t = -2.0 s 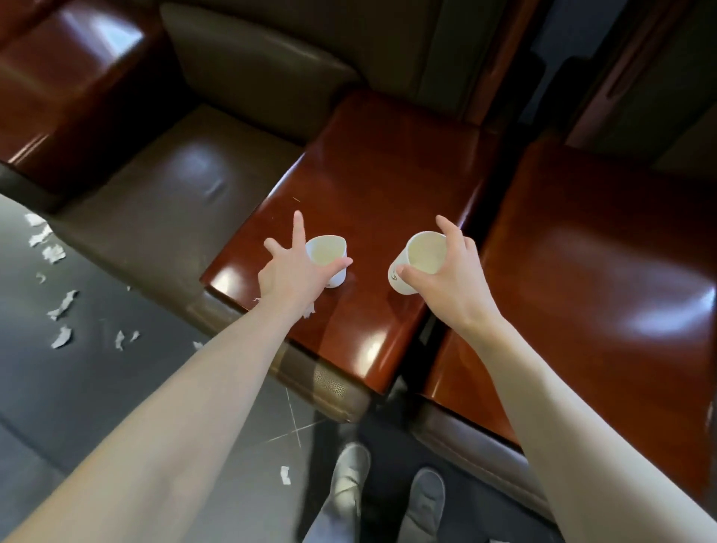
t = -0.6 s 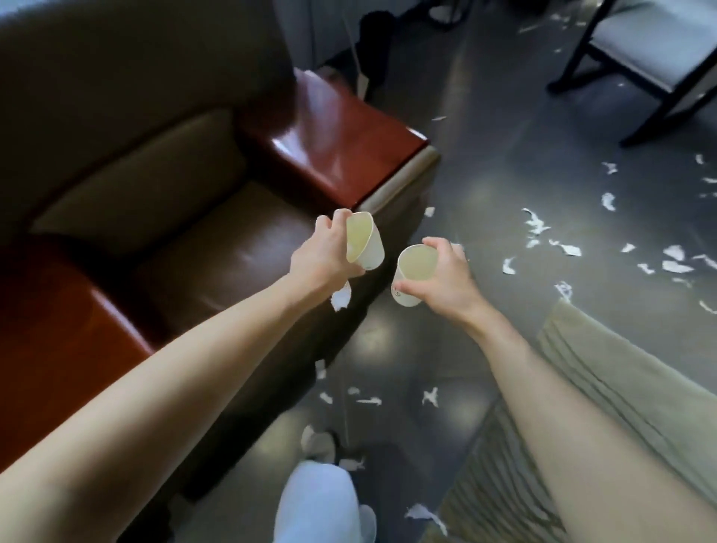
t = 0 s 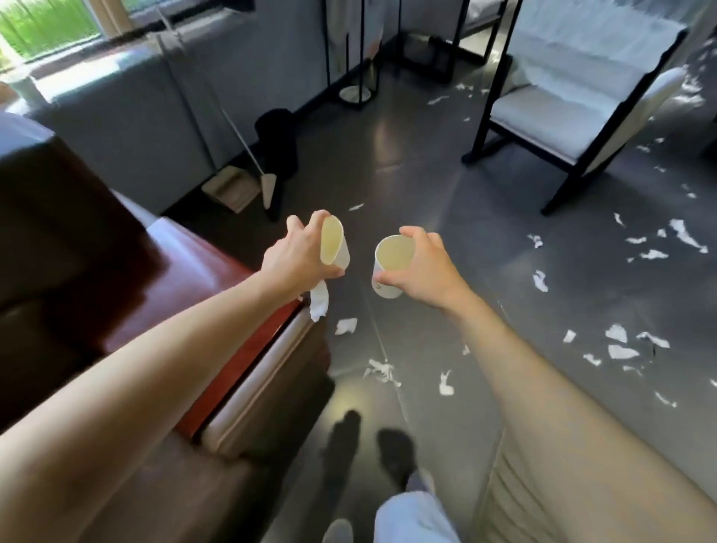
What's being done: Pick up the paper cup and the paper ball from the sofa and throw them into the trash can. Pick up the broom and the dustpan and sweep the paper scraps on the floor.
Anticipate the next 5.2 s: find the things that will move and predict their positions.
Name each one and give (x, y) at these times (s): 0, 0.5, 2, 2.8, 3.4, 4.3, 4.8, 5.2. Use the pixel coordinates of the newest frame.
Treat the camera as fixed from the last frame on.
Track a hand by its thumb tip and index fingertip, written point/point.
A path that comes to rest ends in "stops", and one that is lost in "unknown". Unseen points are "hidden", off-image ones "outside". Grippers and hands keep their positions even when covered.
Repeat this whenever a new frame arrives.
white paper cup: (334, 244) (364, 91) (263, 66) hidden hidden hidden hidden hidden
white paper cup: (391, 263) (406, 104) (275, 62) (281, 85) hidden hidden hidden hidden
crumpled white paper ball: (319, 300) (362, 132) (272, 79) (276, 91) hidden hidden hidden hidden
broom with metal handle: (251, 157) (251, 157) (251, 157) (251, 157) (251, 157) (247, 137) (272, 125) (307, 121)
beige long-handled dustpan: (231, 187) (231, 187) (231, 187) (231, 187) (231, 187) (231, 187) (187, 36) (216, 50)
left hand: (343, 271)/(325, 216) (378, 106)/(352, 75) (271, 67)/(254, 65) (270, 88)/(256, 90) (202, 15)/outside (196, 30)/(186, 14) (197, 30)/(192, 28) unknown
right hand: (373, 275)/(399, 227) (399, 105)/(407, 77) (274, 58)/(271, 55) (269, 82)/(264, 82) outside outside outside outside

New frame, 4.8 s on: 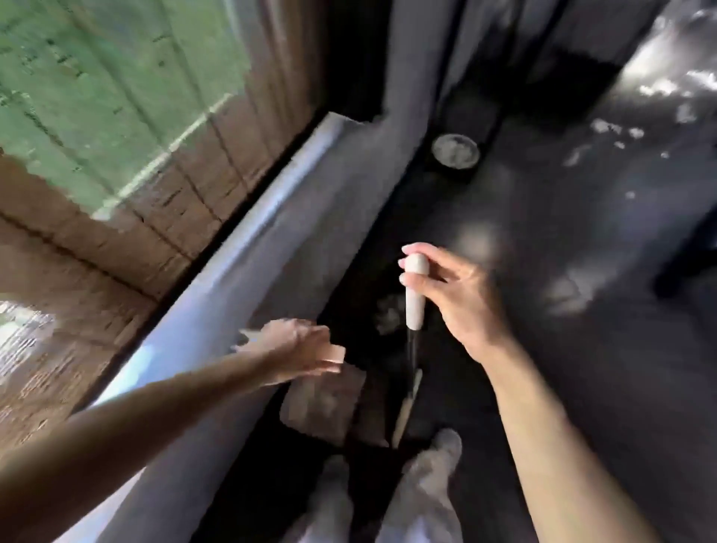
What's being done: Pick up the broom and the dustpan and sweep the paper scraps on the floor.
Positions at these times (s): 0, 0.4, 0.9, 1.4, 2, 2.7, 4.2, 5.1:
broom with metal handle: (412, 353) (538, 411) (580, 509) (608, 495) (525, 471) (535, 500) outside outside
beige long-handled dustpan: (323, 401) (366, 410) (420, 421) (442, 416) (451, 430) (459, 451) outside outside
right hand: (399, 279)/(401, 250) outside outside outside outside outside unknown

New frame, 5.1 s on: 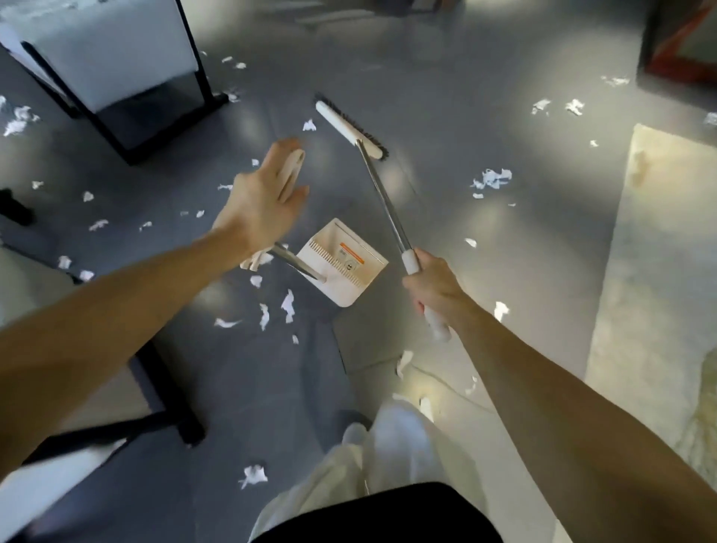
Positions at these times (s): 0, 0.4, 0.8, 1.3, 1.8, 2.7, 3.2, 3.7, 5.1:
broom with metal handle: (384, 199) (373, 32) outside outside outside outside outside outside outside
beige long-handled dustpan: (341, 263) (331, 51) outside outside outside outside outside outside outside
left hand: (299, 182)/(298, 144) outside outside outside outside outside outside outside outside
right hand: (418, 280)/(408, 274) (394, 87)/(396, 69) outside outside outside outside outside outside outside

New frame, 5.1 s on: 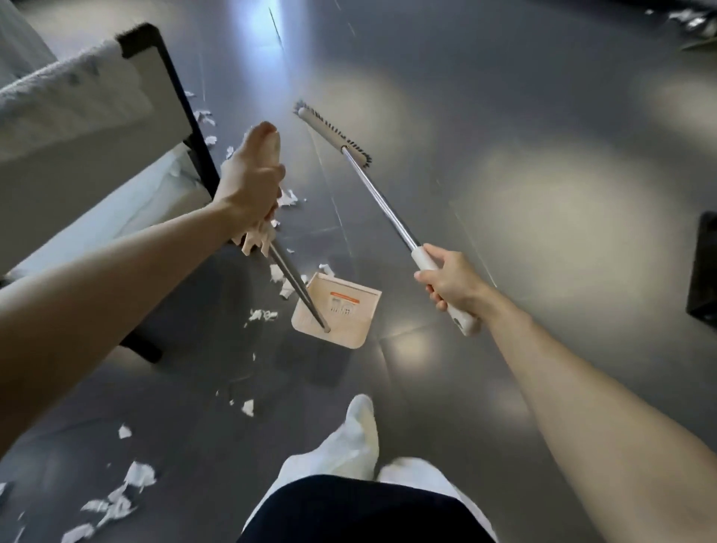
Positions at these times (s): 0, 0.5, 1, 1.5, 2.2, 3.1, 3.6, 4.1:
broom with metal handle: (381, 202) (390, 25) outside outside outside outside outside outside
beige long-handled dustpan: (336, 310) (377, 91) (337, 1) outside outside outside outside outside
left hand: (273, 170)/(283, 133) (327, 1)/outside outside outside outside outside outside outside
right hand: (418, 273)/(416, 255) (423, 62)/(419, 62) outside outside outside outside outside outside

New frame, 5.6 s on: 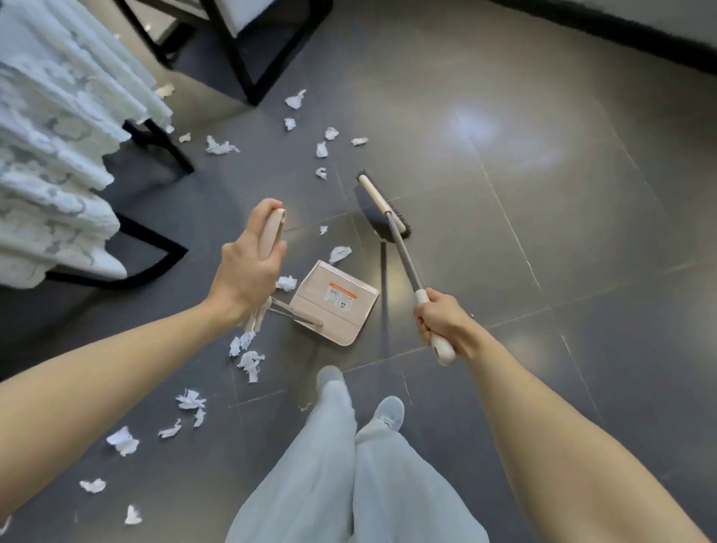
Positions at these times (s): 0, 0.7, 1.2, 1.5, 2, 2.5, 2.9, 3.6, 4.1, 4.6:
broom with metal handle: (403, 252) (333, 184) (340, 166) (353, 164) (373, 160) (364, 46) (355, 22) (285, 29) outside outside
beige long-handled dustpan: (333, 302) (292, 257) (326, 212) (331, 217) (338, 210) (330, 110) (302, 64) (253, 46) (233, 6) outside
left hand: (279, 239)/(284, 204) (231, 216)/(224, 185) (258, 195)/(241, 166) (266, 192)/(250, 163) (276, 181)/(263, 150) (258, 80)/(247, 51) (234, 33)/(222, 8) (202, 10)/outside outside outside
right hand: (424, 317)/(419, 309) (370, 227)/(361, 222) (388, 175)/(386, 180) (416, 177)/(408, 177) (453, 145)/(435, 158) (422, 67)/(409, 74) (393, 34)/(391, 46) (345, 25)/(332, 41) outside outside

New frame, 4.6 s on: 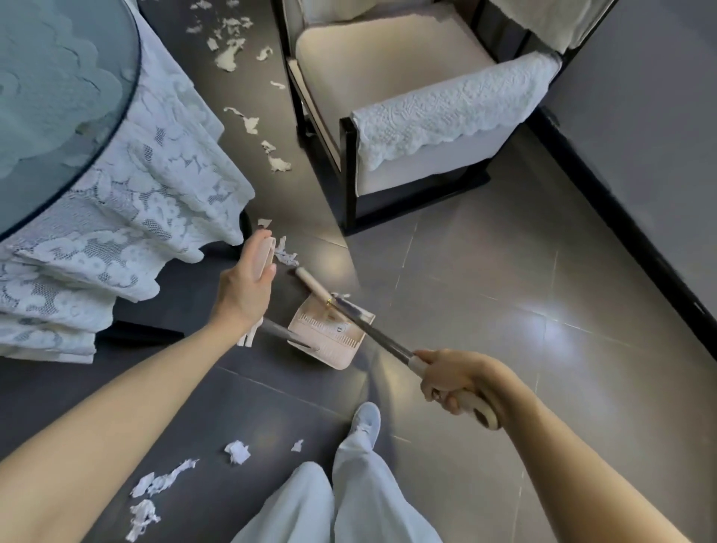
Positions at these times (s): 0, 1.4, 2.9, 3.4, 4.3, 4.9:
broom with metal handle: (373, 333) (268, 239) outside outside (150, 524) outside
beige long-handled dustpan: (330, 330) (217, 258) outside outside outside outside
left hand: (271, 265)/(271, 234) (147, 202)/(136, 170) outside outside outside outside
right hand: (431, 390)/(413, 376) (315, 266)/(307, 266) outside outside outside outside

